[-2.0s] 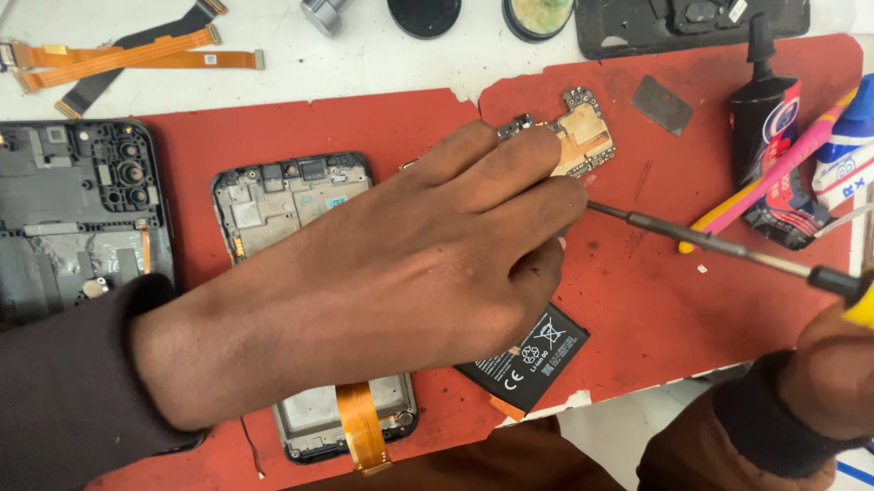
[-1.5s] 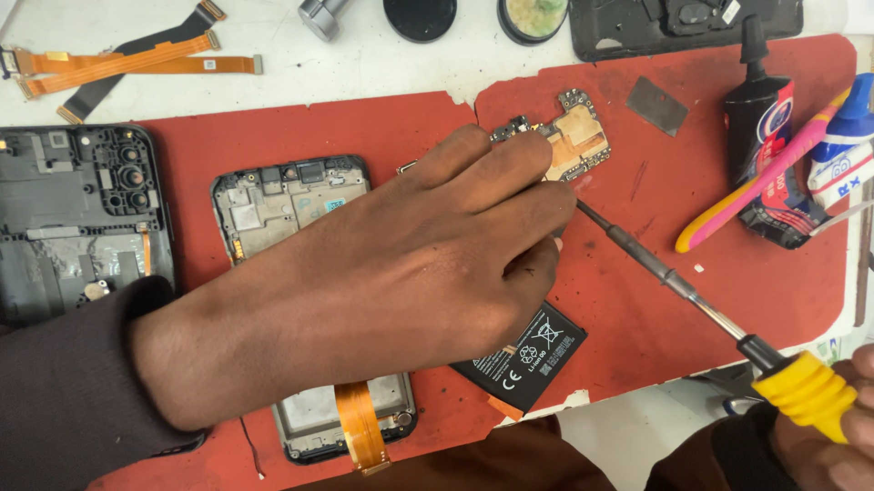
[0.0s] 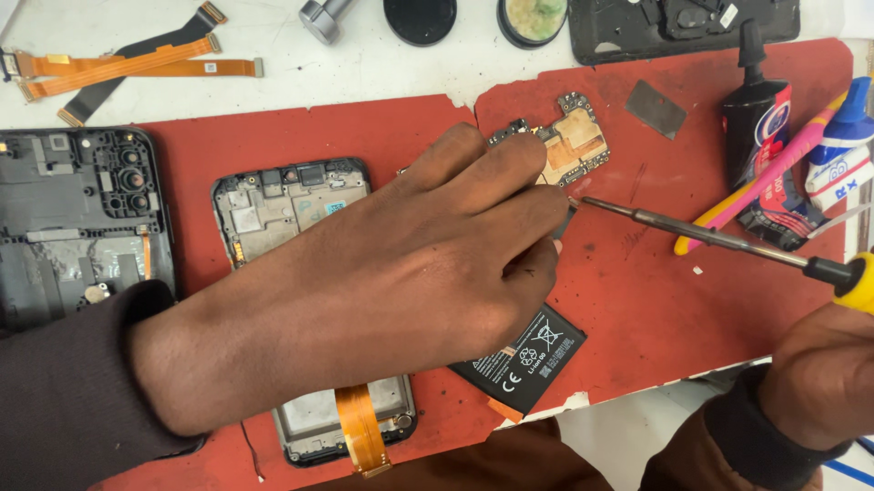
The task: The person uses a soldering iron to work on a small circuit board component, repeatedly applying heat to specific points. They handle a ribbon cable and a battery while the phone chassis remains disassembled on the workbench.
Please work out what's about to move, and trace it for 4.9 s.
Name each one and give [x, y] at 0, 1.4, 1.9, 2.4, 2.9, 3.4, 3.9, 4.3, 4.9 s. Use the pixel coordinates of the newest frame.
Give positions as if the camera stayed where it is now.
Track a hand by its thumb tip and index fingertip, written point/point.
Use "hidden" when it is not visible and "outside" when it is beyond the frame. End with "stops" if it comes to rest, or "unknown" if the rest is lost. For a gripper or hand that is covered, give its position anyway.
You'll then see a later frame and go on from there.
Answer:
left hand: [487, 256]/[477, 249] [500, 266]/[508, 265] [493, 260]/[501, 263] [491, 256]/[500, 258] [485, 256]/[491, 267] [492, 255]/[483, 269] [492, 260]/[494, 265] [493, 259]/[502, 259] [490, 265]/[506, 259]

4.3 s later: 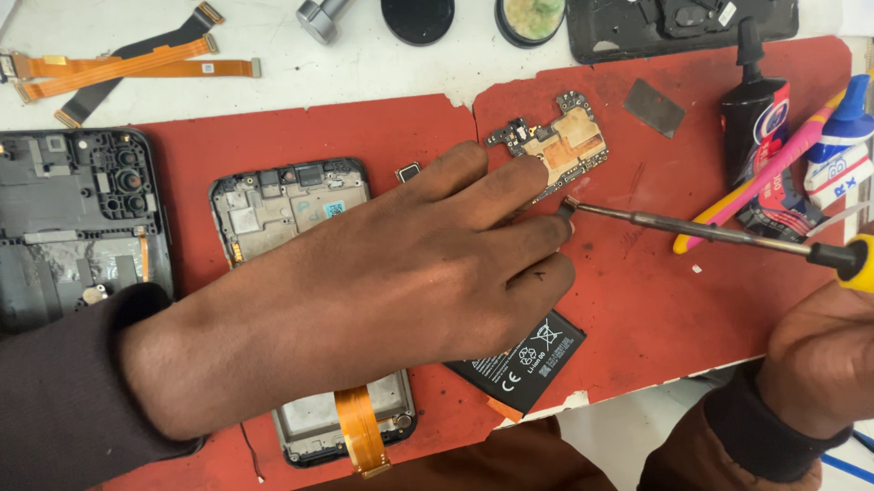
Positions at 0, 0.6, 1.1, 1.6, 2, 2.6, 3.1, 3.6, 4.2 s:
yellow-handled soldering iron: [770, 243] [758, 244] [764, 242] [761, 247] [756, 243] [785, 211] [764, 210] [763, 204] [764, 201]
left hand: [492, 260]/[501, 261] [489, 266]/[505, 260] [492, 273]/[501, 263] [489, 271]/[503, 262] [486, 276]/[478, 262] [443, 270]/[509, 232] [454, 270]/[507, 244] [471, 282]/[514, 246] [457, 278]/[515, 249]
right hand: outside/[860, 253] outside/[858, 256] outside/[857, 255] outside/[856, 260] outside/[855, 259] outside/[859, 241] outside/[864, 225] outside/[870, 219] outside/[869, 218]

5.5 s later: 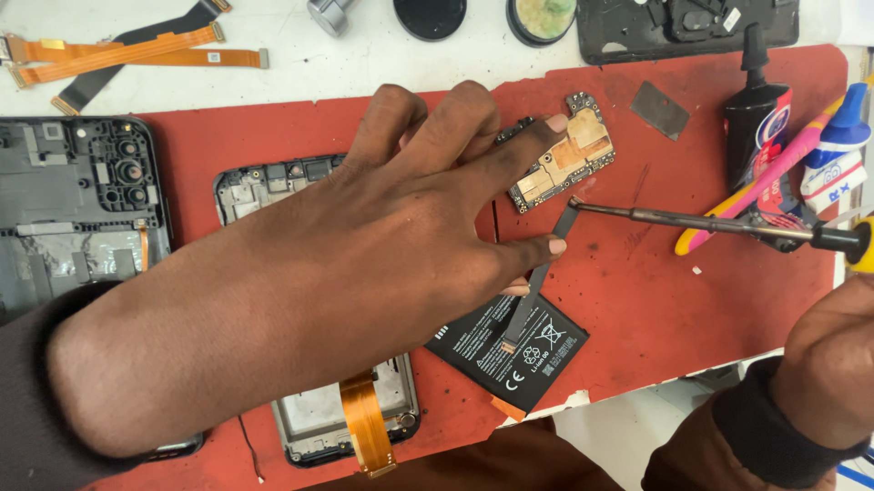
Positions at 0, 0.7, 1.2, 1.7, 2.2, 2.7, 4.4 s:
yellow-handled soldering iron: [773, 230] hidden hidden hidden hidden hidden [756, 194]
left hand: [467, 276]/[527, 245] [423, 271]/[514, 238] [460, 267]/[499, 231] [461, 273]/[518, 239] [431, 276]/[519, 240] [412, 276]/[518, 238] [421, 269]/[526, 241]

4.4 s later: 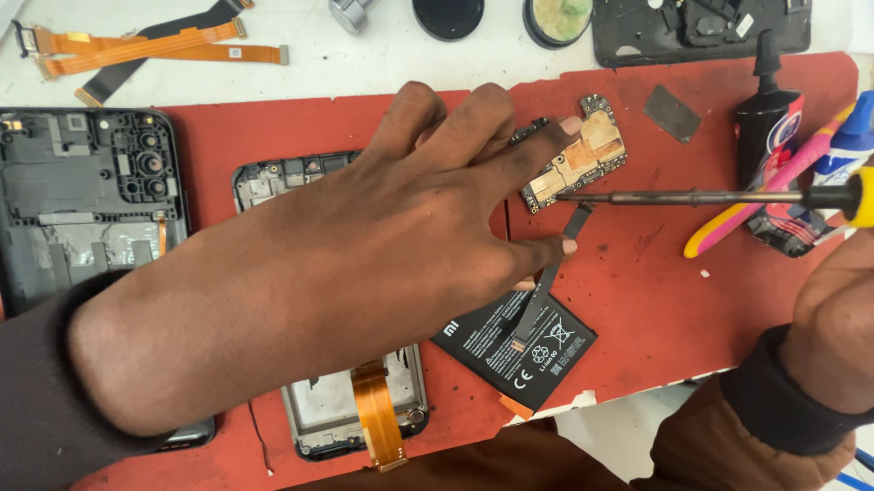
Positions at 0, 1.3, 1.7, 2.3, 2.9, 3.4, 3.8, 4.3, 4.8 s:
yellow-handled soldering iron: [770, 196] [771, 194] [770, 195] [769, 196] [771, 188] [772, 180] [774, 174] [775, 166] [770, 173]
left hand: [435, 265]/[541, 239] [457, 266]/[543, 244] [450, 267]/[544, 243] [453, 270]/[543, 245] [461, 273]/[539, 245] [469, 267]/[543, 248] [464, 265]/[548, 243] [492, 217]/[599, 190] [477, 201]/[577, 139]

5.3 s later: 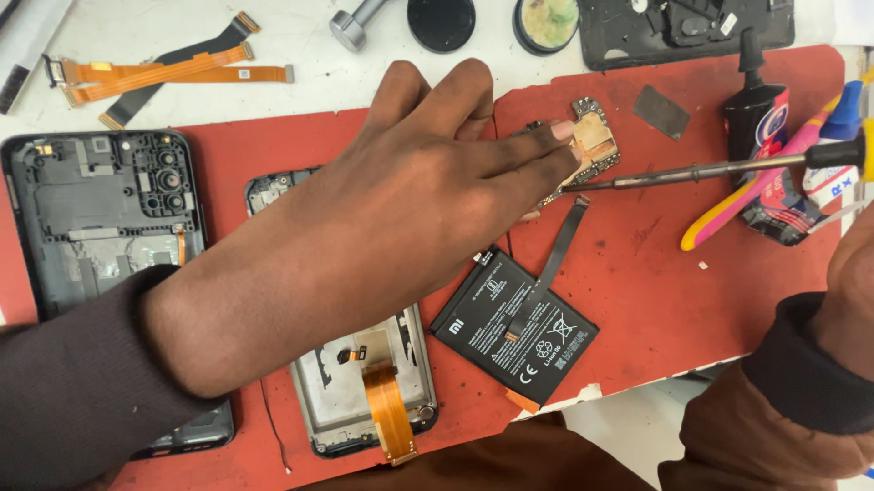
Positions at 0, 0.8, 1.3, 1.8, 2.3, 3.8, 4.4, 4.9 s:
yellow-handled soldering iron: [770, 162] [766, 172] [770, 172] [774, 174] [765, 178] [764, 182] [766, 177] [766, 173]
right hand: outside/[856, 152] outside/[841, 156] outside/[839, 153] outside/[842, 154] outside/[840, 160] outside/[827, 173] outside/[820, 173] outside/[814, 175]

